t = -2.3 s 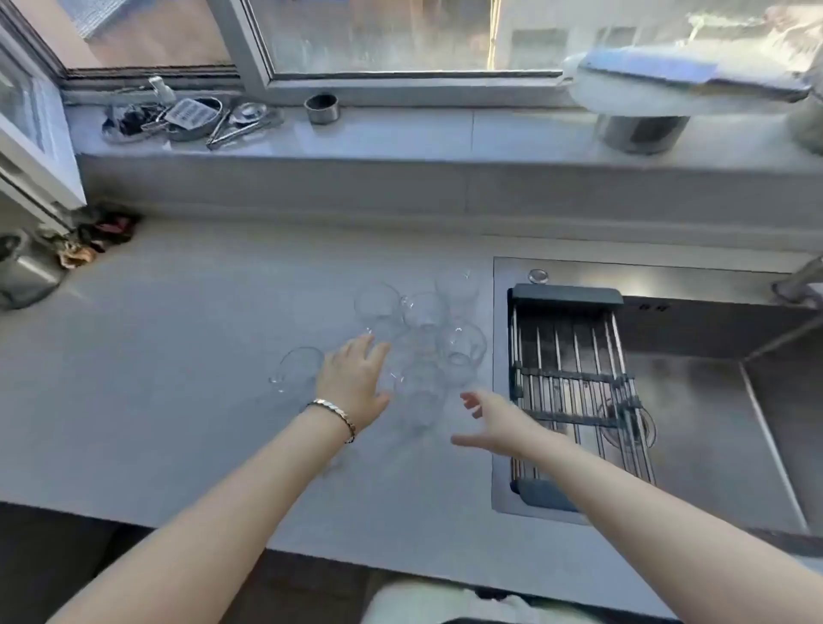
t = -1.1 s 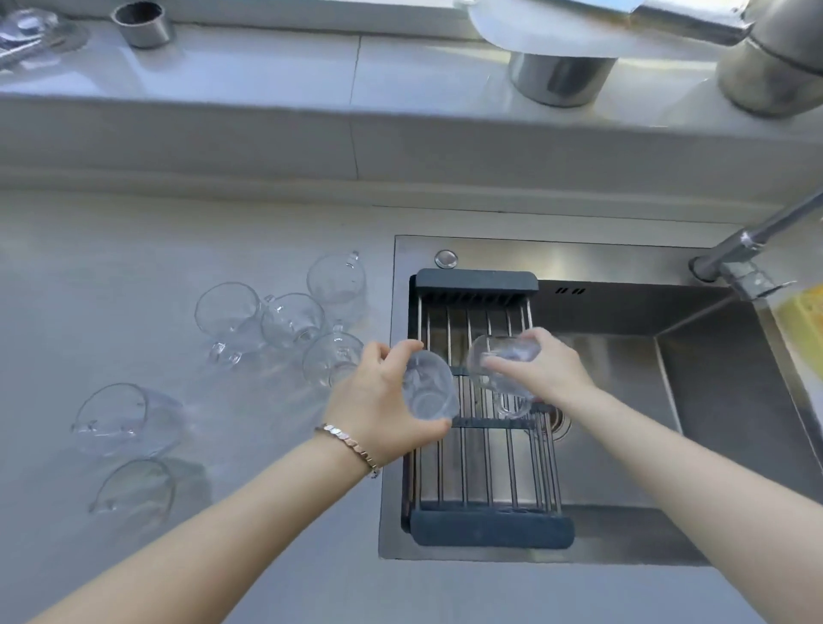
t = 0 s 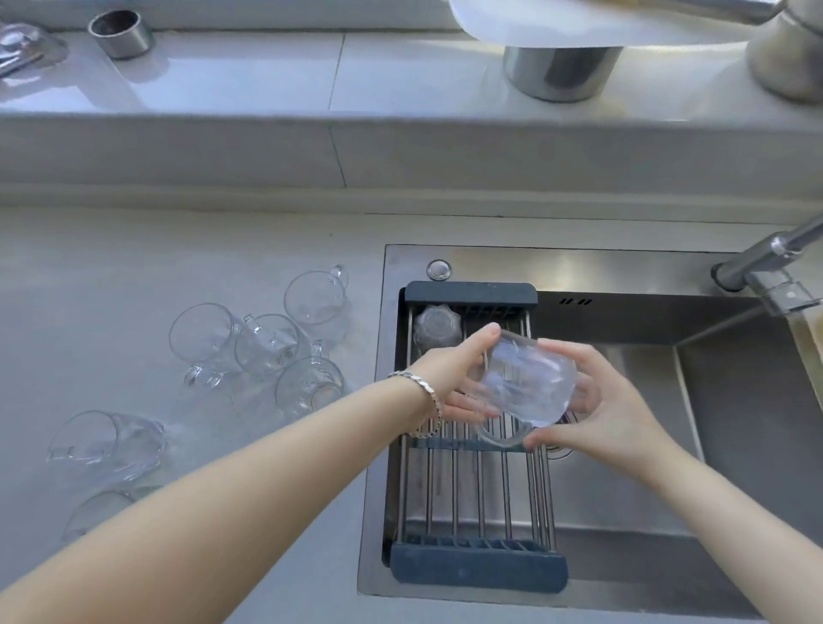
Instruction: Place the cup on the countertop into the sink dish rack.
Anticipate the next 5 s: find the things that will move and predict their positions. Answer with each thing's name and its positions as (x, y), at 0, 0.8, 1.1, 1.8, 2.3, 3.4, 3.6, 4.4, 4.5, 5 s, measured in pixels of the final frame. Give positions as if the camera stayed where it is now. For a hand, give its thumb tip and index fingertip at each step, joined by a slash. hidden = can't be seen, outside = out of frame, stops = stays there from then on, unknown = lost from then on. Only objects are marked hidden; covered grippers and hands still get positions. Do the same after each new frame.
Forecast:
clear glass mug with frosted base: (525, 382) (493, 331) stops
small clear glass mug: (310, 390) (310, 390) (310, 390) (464, 416) (438, 388) (440, 384) stops
small clear glass mug: (271, 346) (271, 346) (281, 357) (307, 386) (337, 433) (514, 378) (501, 379) stops
rounded clear glass mug: (316, 301) (316, 301) (316, 301) (316, 301) (316, 301) (316, 301) (316, 301) (321, 300) (320, 310) (498, 504)
rounded clear glass mug: (206, 340) (206, 340) (206, 340) (206, 340) (206, 340) (206, 340) (206, 340) (208, 331) (209, 332) (327, 427)
left hand: (500, 329)/(494, 366) (426, 349)/(454, 298) (292, 345)/(312, 280) (317, 424)/(304, 340) (346, 493)/(325, 395) (436, 407)/(458, 363) (425, 408)/(454, 366) (241, 360)/(202, 296) (236, 359)/(204, 301) (343, 460)/(325, 376)
right hand: (524, 458)/(530, 349) (491, 352)/(513, 313) (364, 429)/(381, 359) (448, 439)/(479, 384) (419, 368)/(467, 368) (497, 403)/(517, 348) (478, 388)/(516, 355) (295, 336)/(339, 281) (297, 345)/(338, 296) (470, 487)/(511, 490)

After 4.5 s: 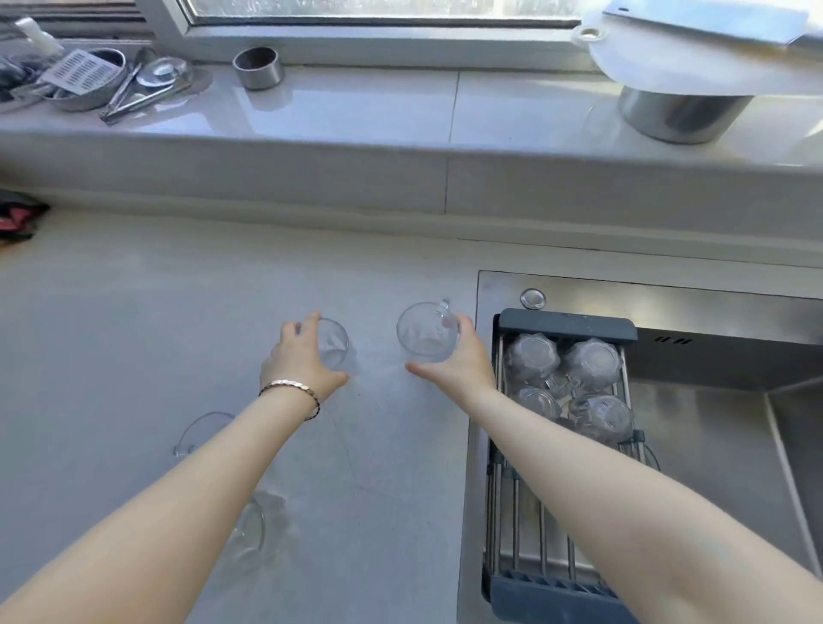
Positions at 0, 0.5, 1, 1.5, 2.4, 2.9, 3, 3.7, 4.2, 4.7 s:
rounded clear glass mug: (427, 332) (608, 551) (530, 471) stops
rounded clear glass mug: (321, 345) (445, 451) (441, 490) (579, 534) (602, 479) (611, 481) stops
greenish faceted glass mug: (248, 526) (248, 526) (248, 526) (248, 526) (248, 526) (248, 526) (248, 526) (319, 558) (581, 559) (547, 550)
clear faceted glass mug: (208, 436) (208, 436) (208, 436) (208, 436) (208, 436) (208, 436) (208, 436) (238, 461) (431, 548) (438, 559)
left hand: (345, 373)/(317, 315) (464, 487)/(445, 398) (462, 528)/(441, 431) (608, 534)/(533, 435) (492, 548)/(522, 506) (453, 514)/(461, 478) (356, 479)/(361, 452) (253, 495)/(229, 422) (456, 591)/(429, 478) (467, 599)/(427, 490)
right hand: (406, 364)/(442, 319) (582, 529)/(617, 536) (519, 444)/(546, 452) (570, 615)/(601, 497) (581, 459)/(627, 460) (532, 527)/(527, 491) (452, 537)/(447, 498) (307, 611)/(334, 506) (564, 584)/(576, 509) (524, 558)/(544, 505)

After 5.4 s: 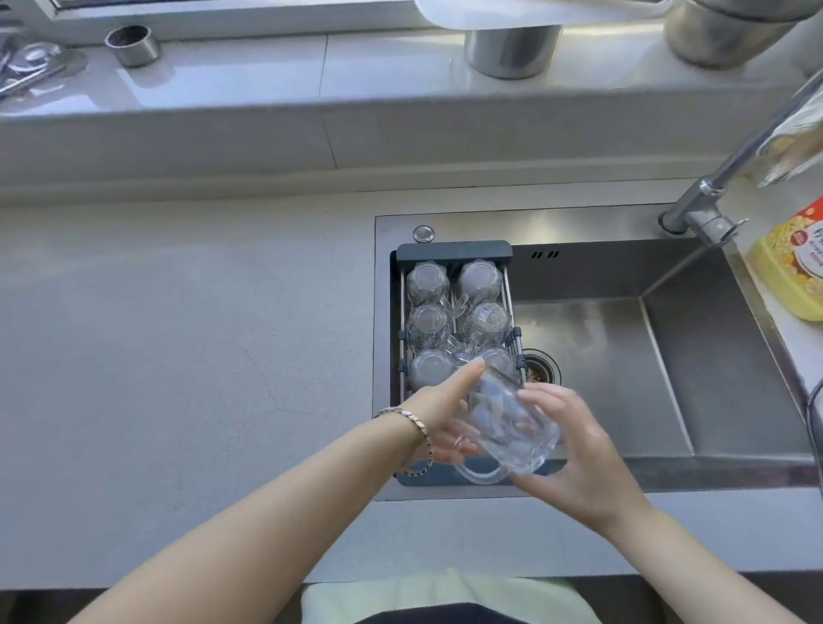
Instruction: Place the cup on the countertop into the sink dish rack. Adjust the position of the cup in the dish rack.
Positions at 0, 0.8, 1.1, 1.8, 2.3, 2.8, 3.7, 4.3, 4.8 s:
clear glass mug with frosted base: (428, 284) (428, 284) (428, 284) (428, 284) (428, 284) (428, 284) (430, 277) (427, 267) (424, 258)
clear glass mug with frosted base: (478, 283) (478, 283) (478, 283) (478, 283) (478, 283) (478, 283) (513, 257) (477, 262) (472, 260)
clear faceted glass mug: (505, 423) (492, 403) (500, 405) (487, 406) (498, 425) stops
left hand: (486, 365)/(480, 411) (424, 434)/(437, 394) (426, 433)/(439, 393) (422, 435)/(437, 398) (412, 427)/(440, 400) (397, 305)/(410, 281) (442, 289)/(422, 263) (454, 282)/(432, 234) (487, 277)/(464, 252)
right hand: (506, 461)/(510, 393) (459, 411)/(514, 385) (470, 409)/(524, 396) (457, 417)/(501, 385) (473, 434)/(516, 416) (492, 302)/(497, 280) (504, 277)/(509, 236) (482, 237)/(503, 259) (481, 297)/(493, 239)

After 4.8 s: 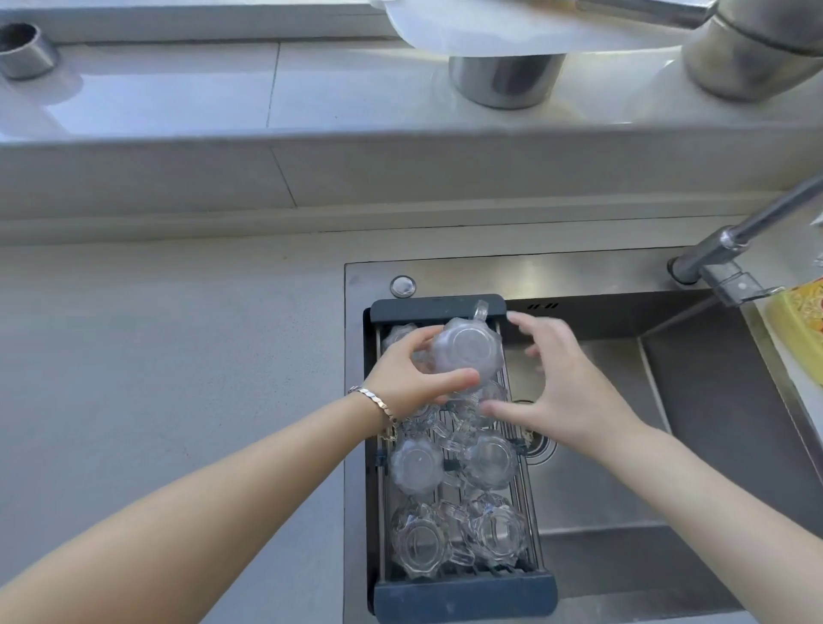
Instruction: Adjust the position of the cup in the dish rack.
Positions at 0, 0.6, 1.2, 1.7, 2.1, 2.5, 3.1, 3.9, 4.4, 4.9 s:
clear glass mug with frosted base: (465, 350) (458, 331) (459, 345) stops
small clear glass mug: (417, 413) (417, 413) (417, 413) (415, 407) (412, 409) (413, 394) stops
small clear glass mug: (480, 404) (480, 404) (480, 404) (474, 409) (494, 393) (500, 388) (477, 399) (466, 397) (466, 409) (467, 397)
left hand: (486, 382)/(453, 326) (410, 360)/(414, 320) (410, 358)/(413, 319) (403, 424)/(444, 391) (407, 419)/(420, 385) (433, 415)/(410, 376) (421, 420)/(413, 367) (421, 420)/(413, 367) (422, 419)/(413, 366) (421, 413)/(414, 357)
right hand: (477, 405)/(490, 322) (450, 353)/(457, 293) (447, 361)/(464, 325) (468, 434)/(453, 379) (493, 412)/(484, 359) (485, 405)/(496, 357) (501, 389)/(447, 397) (443, 417)/(470, 371) (492, 416)/(440, 396) (450, 408)/(482, 370)

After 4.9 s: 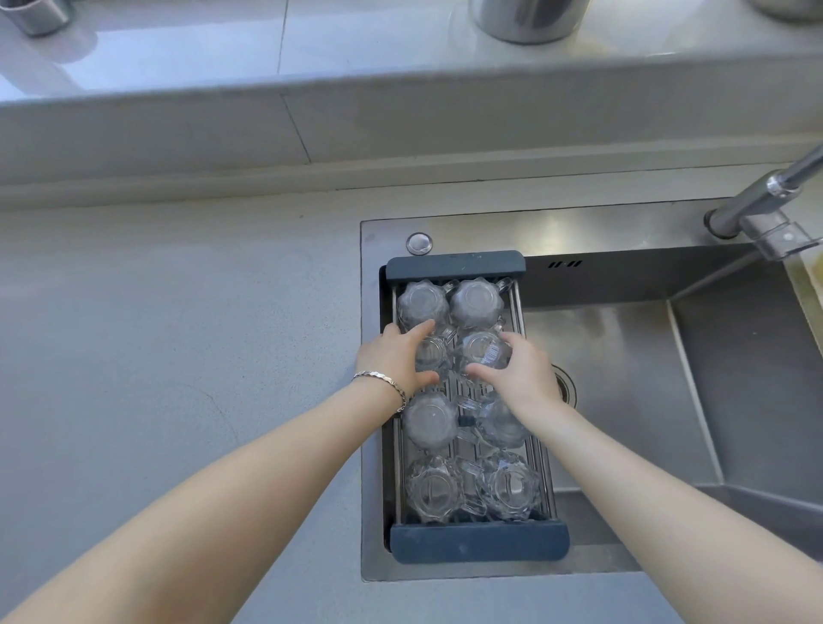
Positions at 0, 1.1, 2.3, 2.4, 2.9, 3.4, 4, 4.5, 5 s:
rounded clear glass mug: (502, 422) (577, 424) (505, 420) (502, 418) (491, 417) stops
clear faceted glass mug: (511, 486) (511, 486) (511, 486) (511, 486) (511, 486) (501, 489) (586, 507) (500, 489) (494, 479)
left hand: (437, 369)/(430, 314) (441, 428)/(428, 393) (457, 434)/(464, 358) (436, 436)/(433, 372) (423, 429)/(433, 373) (417, 503)/(467, 470) (435, 509)/(448, 453) (442, 509)/(444, 452) (441, 507)/(443, 443)
right hand: (466, 363)/(499, 328) (548, 440)/(588, 392) (488, 453)/(516, 381) (485, 445)/(511, 378) (472, 439)/(503, 384) (523, 508)/(476, 457) (575, 531)/(603, 484) (470, 481)/(503, 456) (492, 505)/(511, 454)

